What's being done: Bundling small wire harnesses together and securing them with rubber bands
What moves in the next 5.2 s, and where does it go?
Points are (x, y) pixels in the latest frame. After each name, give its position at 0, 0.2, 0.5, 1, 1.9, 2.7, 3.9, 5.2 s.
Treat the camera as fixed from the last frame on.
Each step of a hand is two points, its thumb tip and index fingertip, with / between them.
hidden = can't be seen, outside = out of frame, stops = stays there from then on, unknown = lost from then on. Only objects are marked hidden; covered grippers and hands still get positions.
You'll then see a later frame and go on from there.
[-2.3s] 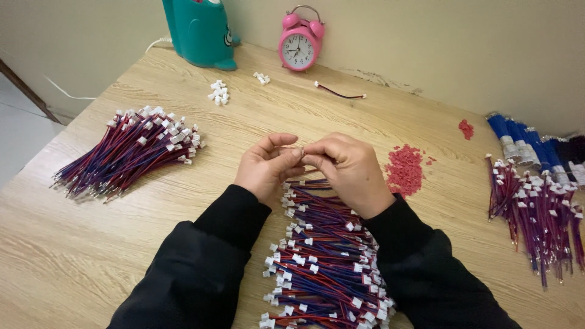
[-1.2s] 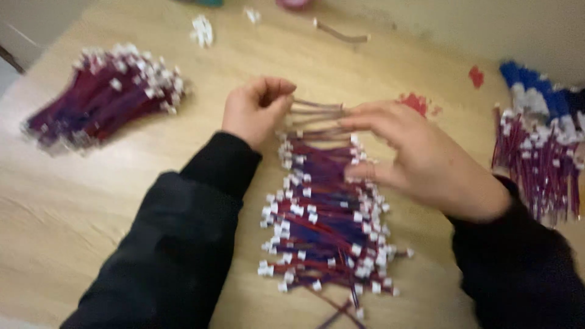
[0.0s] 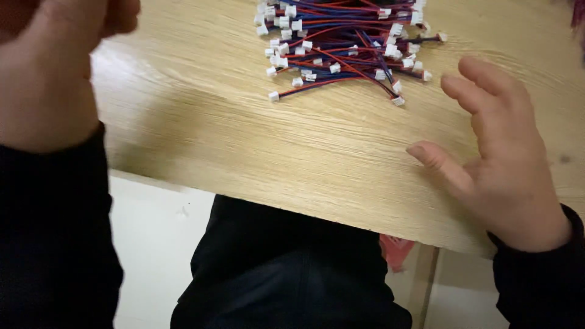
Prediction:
bundle of red and blue wire harnesses with white connectors: (343, 32) (343, 32) (343, 32) (343, 23) (331, 33) outside outside outside
left hand: outside (151, 24)/outside (288, 127)/(282, 44) (276, 63)/(269, 24) (319, 97)/(311, 96) outside outside outside
right hand: (415, 148)/(450, 81) (412, 148)/(442, 79) (367, 117)/(401, 83) (380, 80)/(402, 17) (347, 56)/(353, 31) outside outside outside

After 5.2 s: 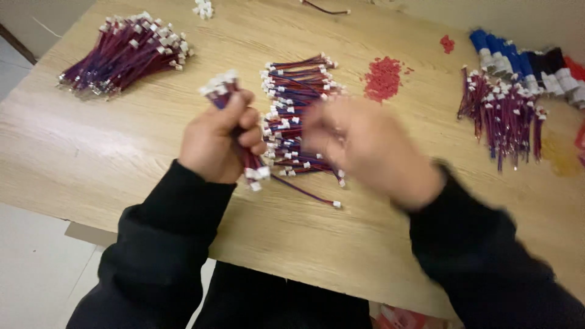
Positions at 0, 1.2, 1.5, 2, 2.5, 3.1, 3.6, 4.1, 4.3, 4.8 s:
bundle of red and blue wire harnesses with white connectors: (238, 131) (239, 141) (239, 118) (277, 121) (300, 129) (224, 111) (221, 116) (225, 114) (229, 117) (270, 116)
left hand: (242, 94)/(246, 99) (239, 104)/(247, 107) (245, 82)/(251, 87) (287, 91)/(294, 93) (311, 114)/(311, 104) (215, 84)/(225, 85) (214, 88)/(224, 87) (220, 88)/(230, 87) (232, 90)/(240, 91) (279, 100)/(290, 102)
right hand: (302, 142)/(303, 134) (318, 117)/(322, 106) (321, 122)/(323, 111) (312, 126)/(311, 126) (311, 87)/(302, 108) (315, 137)/(323, 125) (324, 138)/(325, 135) (322, 149)/(324, 141) (333, 125)/(331, 122) (325, 127)/(321, 124)

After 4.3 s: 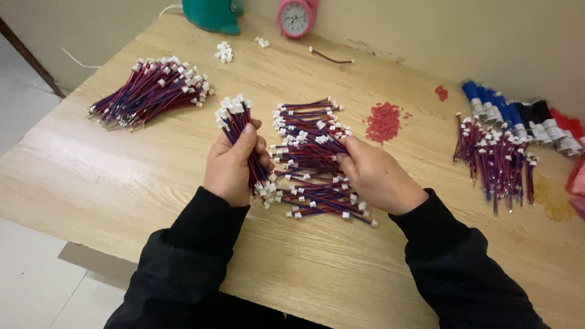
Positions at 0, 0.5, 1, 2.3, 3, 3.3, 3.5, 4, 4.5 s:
bundle of red and blue wire harnesses with white connectors: (247, 149) (283, 149) (274, 145) (285, 164) (273, 157) (285, 160) (274, 160) (277, 153) (309, 168)
left hand: (252, 125)/(258, 126) (293, 136)/(302, 137) (283, 129)/(292, 141) (298, 134)/(305, 140) (276, 121)/(288, 123) (304, 137)/(307, 129) (288, 132)/(291, 124) (294, 125)/(298, 119) (324, 148)/(330, 149)
right hand: (341, 160)/(338, 157) (334, 161)/(329, 159) (333, 162)/(334, 165) (333, 161)/(332, 175) (329, 200)/(318, 187) (342, 184)/(331, 193) (341, 177)/(328, 152) (353, 156)/(351, 192) (325, 142)/(310, 154)

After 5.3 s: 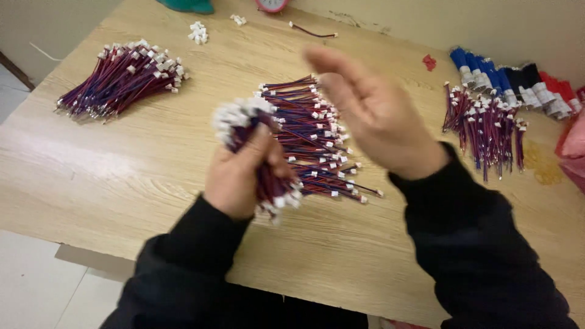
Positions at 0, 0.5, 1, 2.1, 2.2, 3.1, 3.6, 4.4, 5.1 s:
bundle of red and blue wire harnesses with white connectors: (259, 157) (215, 154) (209, 157) (238, 154) (231, 152) (291, 169) (289, 168) (204, 148) (240, 169)
left hand: (266, 128)/(270, 146) (212, 122)/(223, 123) (207, 125)/(218, 126) (254, 123)/(260, 139) (242, 122)/(252, 131) (311, 150)/(311, 141) (308, 154)/(309, 141) (202, 118)/(214, 120) (254, 139)/(263, 149)
right hand: (326, 81)/(308, 50) (357, 188)/(359, 187) (308, 198)/(308, 170) (331, 162)/(336, 158) (332, 161)/(333, 163) (311, 128)/(297, 142) (285, 148)/(302, 106) (308, 194)/(315, 191) (316, 173)/(320, 169)

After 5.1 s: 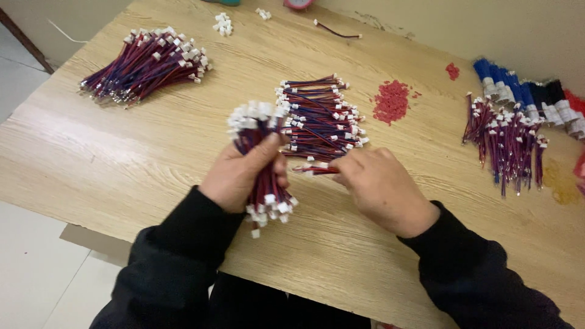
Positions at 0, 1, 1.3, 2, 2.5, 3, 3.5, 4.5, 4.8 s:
bundle of red and blue wire harnesses with white connectors: (261, 164) (294, 163) (246, 154) (226, 148) (242, 148) (277, 148) (275, 154) (223, 138) (224, 140)
single red and blue wire harness: hidden hidden hidden hidden (354, 254) (354, 254) (354, 254) (336, 232) hidden
left hand: (278, 136)/(285, 146) (325, 152)/(322, 136) (273, 135)/(282, 142) (243, 124)/(247, 124) (264, 124)/(267, 124) (299, 132)/(300, 129) (299, 136)/(301, 132) (231, 110)/(234, 113) (238, 113)/(239, 112)
right hand: (335, 175)/(339, 171) (316, 128)/(301, 114) (314, 149)/(310, 127) (336, 127)/(333, 116) (339, 120)/(344, 124) (323, 136)/(324, 154) (344, 115)/(326, 126) (337, 235)/(345, 238) (323, 161)/(328, 144)

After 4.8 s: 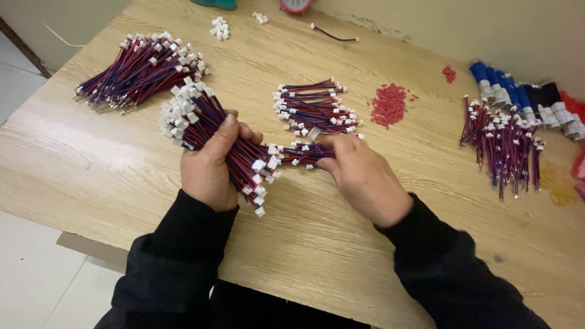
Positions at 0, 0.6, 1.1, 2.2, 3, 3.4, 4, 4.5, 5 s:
bundle of red and blue wire harnesses with white connectors: (222, 143) (235, 150) (266, 151) (290, 180) (237, 163) (242, 164) (222, 143) (231, 152) (241, 154)
left hand: (236, 116)/(237, 115) (252, 127)/(255, 125) (296, 136)/(295, 130) (310, 165)/(313, 169) (251, 135)/(256, 131) (262, 135)/(267, 130) (246, 117)/(250, 111) (258, 127)/(260, 122) (273, 133)/(273, 128)
right hand: (321, 164)/(326, 147) (332, 117)/(335, 123) (315, 145)/(317, 148) (302, 107)/(297, 38) (327, 154)/(331, 147) (341, 126)/(342, 122) (339, 150)/(331, 149) (336, 153)/(333, 151) (316, 160)/(318, 156)

